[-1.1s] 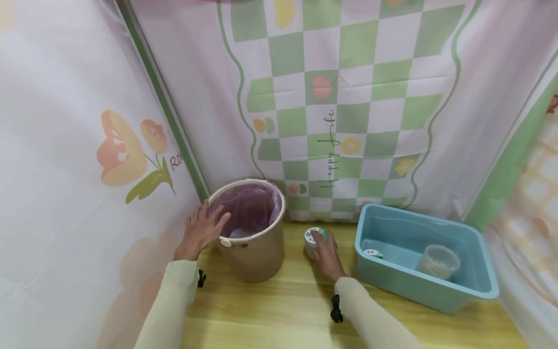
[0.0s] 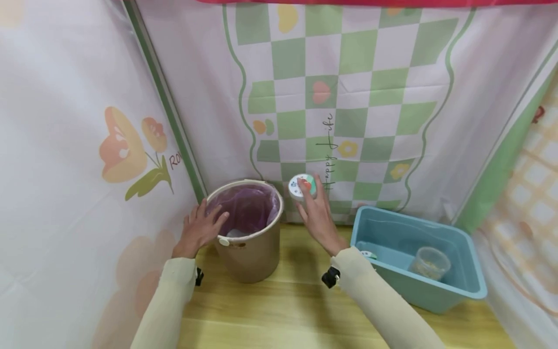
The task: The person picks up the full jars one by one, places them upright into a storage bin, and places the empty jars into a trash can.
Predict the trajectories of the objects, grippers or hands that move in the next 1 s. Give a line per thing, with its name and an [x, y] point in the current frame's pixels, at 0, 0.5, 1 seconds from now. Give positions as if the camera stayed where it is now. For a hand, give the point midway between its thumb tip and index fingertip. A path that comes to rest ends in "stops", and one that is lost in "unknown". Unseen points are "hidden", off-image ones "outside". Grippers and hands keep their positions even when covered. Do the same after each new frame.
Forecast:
small jar with white printed lid: [302, 188] [262, 178] [245, 188]
right hand: [308, 193] [273, 185] [254, 191]

